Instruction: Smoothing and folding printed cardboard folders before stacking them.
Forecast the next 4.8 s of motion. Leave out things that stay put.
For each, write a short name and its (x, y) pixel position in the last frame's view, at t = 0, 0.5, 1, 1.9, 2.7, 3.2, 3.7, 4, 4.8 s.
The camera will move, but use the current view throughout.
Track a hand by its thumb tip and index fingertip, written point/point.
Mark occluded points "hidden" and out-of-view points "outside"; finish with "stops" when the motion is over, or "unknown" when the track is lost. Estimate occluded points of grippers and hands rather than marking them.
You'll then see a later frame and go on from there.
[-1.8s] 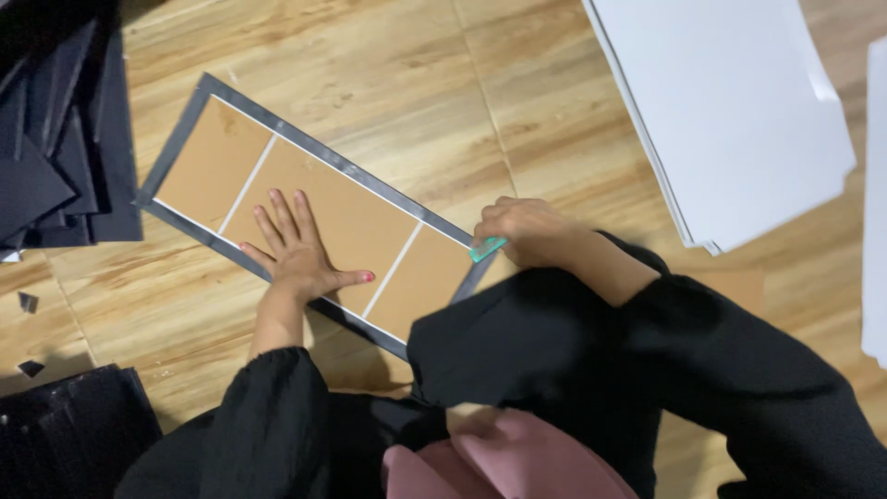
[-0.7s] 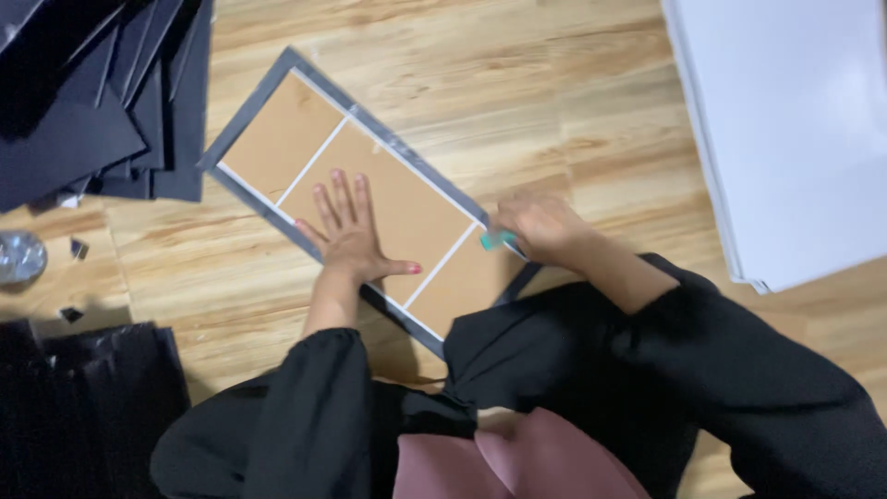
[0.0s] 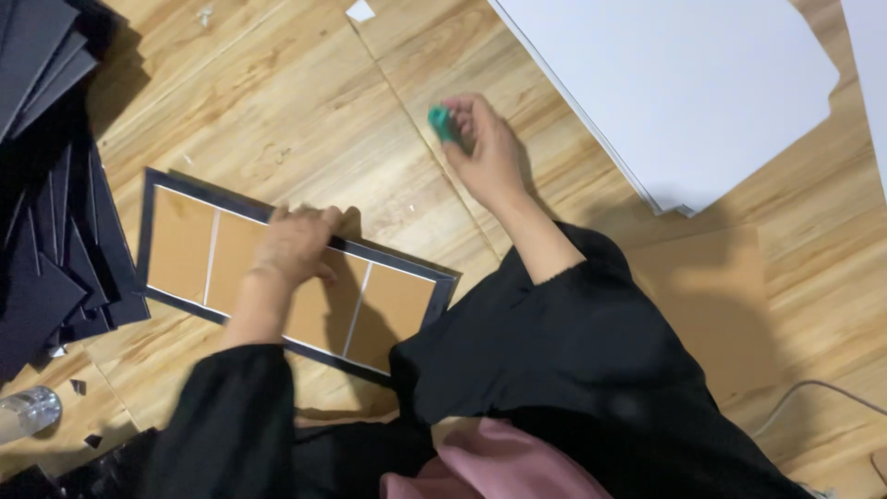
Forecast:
black three-panel folder with brown cardboard lining: (288, 277) (179, 252) (270, 239) (261, 238) (278, 250) (285, 273) (272, 304) stops
small green rectangular smoothing tool: (445, 126) (476, 116) (384, 179) (327, 207) (416, 226) (442, 173) (415, 290) (365, 190) (443, 311)
left hand: (332, 284)/(334, 211) (60, 207)/(54, 198) (344, 282)/(301, 254) (340, 291)/(308, 259) (387, 258)/(337, 231) (297, 396)/(298, 341) (403, 311)/(347, 266) stops
right hand: (445, 151)/(447, 108) (477, 119)/(509, 68) (388, 197)/(370, 160) (339, 209)/(319, 196) (425, 243)/(419, 202) (441, 186)/(442, 157) (435, 291)/(418, 284) (383, 198)/(371, 187) (452, 316)/(437, 301)

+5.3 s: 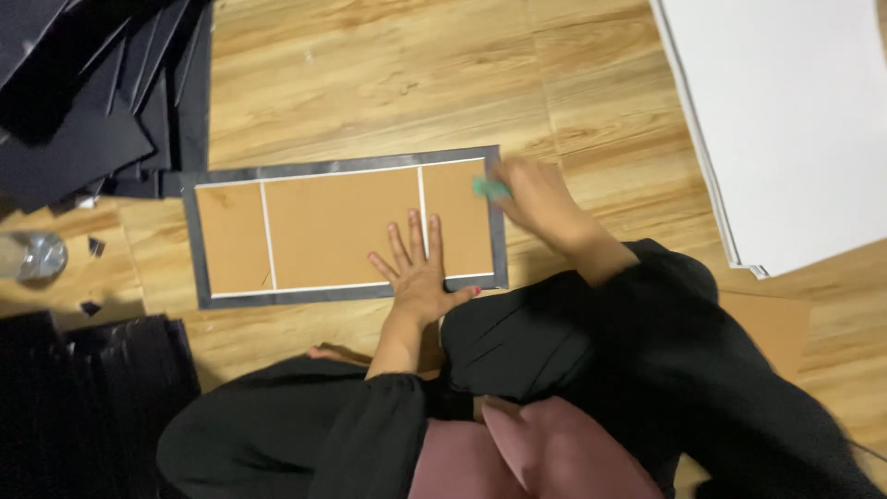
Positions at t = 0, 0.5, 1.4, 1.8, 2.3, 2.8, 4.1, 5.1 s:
black three-panel folder with brown cardboard lining: (346, 227) (346, 227) (333, 142) (247, 214) (296, 230) stops
small green rectangular smoothing tool: (491, 187) (519, 294) (574, 130) (563, 147) (439, 229) (439, 230) (567, 181) (567, 181)
left hand: (478, 294)/(434, 216) (469, 290)/(432, 208) (342, 119)/(320, 85) (165, 254)/(146, 299) (431, 261)/(386, 218) (436, 261)/(389, 217) outside (152, 490)/(154, 481)
right hand: (494, 202)/(496, 186) (524, 305)/(510, 286) (580, 139)/(579, 119) (567, 161)/(580, 133) (463, 226)/(447, 225) (453, 229)/(444, 222) (617, 194)/(608, 212) (608, 198)/(601, 217)

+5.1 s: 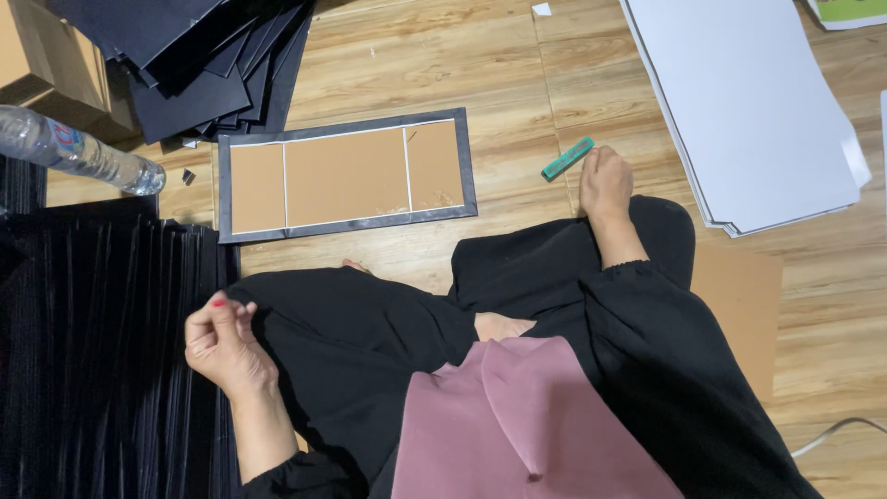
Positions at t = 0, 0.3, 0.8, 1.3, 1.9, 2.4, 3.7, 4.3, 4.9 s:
left hand: (219, 298)/(220, 296) (183, 314)/(220, 325) (210, 296)/(222, 291) (188, 304)/(217, 313) (320, 197)/(331, 200) (383, 170)/(397, 191) (426, 181)/(424, 179) (404, 183)/(403, 188) (385, 173)/(429, 171)
right hand: (597, 149)/(593, 169) (592, 151)/(591, 172) (564, 169)/(560, 172) (589, 154)/(583, 172) (569, 153)/(561, 161) (556, 151)/(551, 160) (520, 148)/(521, 156) (522, 155)/(523, 165) (528, 154)/(456, 157)

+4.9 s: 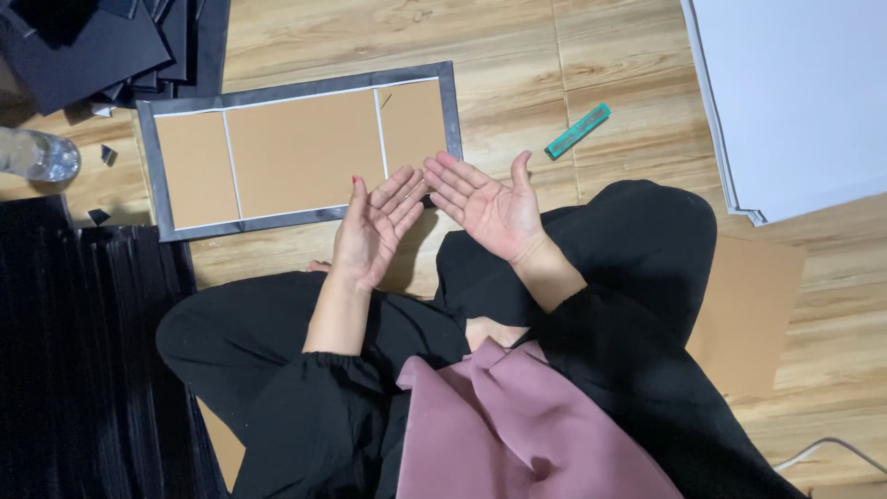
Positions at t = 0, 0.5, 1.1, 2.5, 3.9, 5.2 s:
black three-panel folder with brown cardboard lining: (305, 152) (305, 152) (305, 152) (305, 152) (404, 121) (395, 107)
small green rectangular smoothing tool: (578, 130) (578, 130) (578, 130) (586, 131) hidden (620, 66)
left hand: (350, 180)/(407, 170) (427, 186)/(425, 190) (219, 137)/(213, 150) (431, 190)/(390, 123) (337, 109)/(324, 56) (355, 206)/(346, 208)
right hand: (531, 151)/(440, 155) (489, 163)/(412, 184) (454, 158)/(450, 169) (590, 144)/(600, 125) (549, 57)/(559, 10) (549, 135)/(551, 138)

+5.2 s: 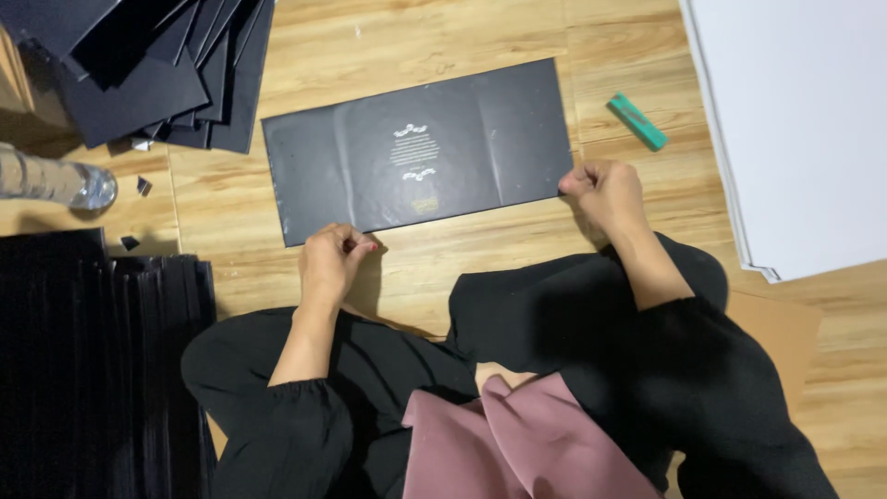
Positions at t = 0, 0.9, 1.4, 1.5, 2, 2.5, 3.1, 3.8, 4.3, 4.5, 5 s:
black three-panel folder with brown cardboard lining: (416, 152) (418, 151) (419, 153) (418, 154) (416, 152) (414, 173) (411, 183) (399, 109) (412, 155) (410, 155) (408, 164)
left hand: (373, 246)/(364, 249) (292, 221)/(274, 227) (285, 228)/(280, 228) (284, 231)/(279, 229) (280, 222)/(261, 218) (274, 253)/(271, 241) (266, 261)/(263, 246) (215, 90)/outside (438, 241)/(427, 200) (421, 237)/(389, 202) (375, 282)/(310, 299)
right hand: (564, 187)/(566, 189) (564, 138)/(557, 156) (557, 142)/(552, 158) (556, 143)/(552, 157) (543, 149)/(563, 129) (500, 223)/(493, 178) (524, 210)/(507, 188) (461, 233)/(478, 197) (452, 256)/(457, 240) (453, 258)/(457, 246) (453, 246)/(451, 242)

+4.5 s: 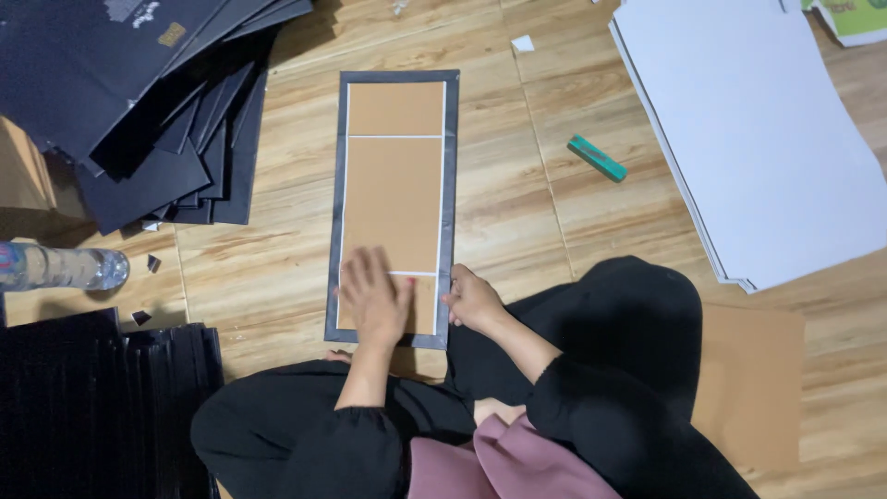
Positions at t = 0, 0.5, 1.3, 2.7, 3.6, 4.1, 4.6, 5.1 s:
black three-panel folder with brown cardboard lining: (394, 205) (391, 212) (371, 366) (380, 205) (409, 233) (403, 211) (405, 220) (405, 220)
left hand: (410, 280)/(377, 250) (367, 327)/(308, 349) outside/(218, 468) (224, 295)/(234, 270) (276, 286)/(268, 265) (229, 277)/(239, 266) (196, 170)/(171, 138) (199, 84)/outside
right hand: (443, 296)/(446, 284) (440, 285)/(439, 281) (462, 332)/(456, 322) (502, 182)/(470, 180) (526, 198)/(534, 175) (561, 150)/(560, 139) (464, 200)/(469, 160) (456, 197)/(458, 158)

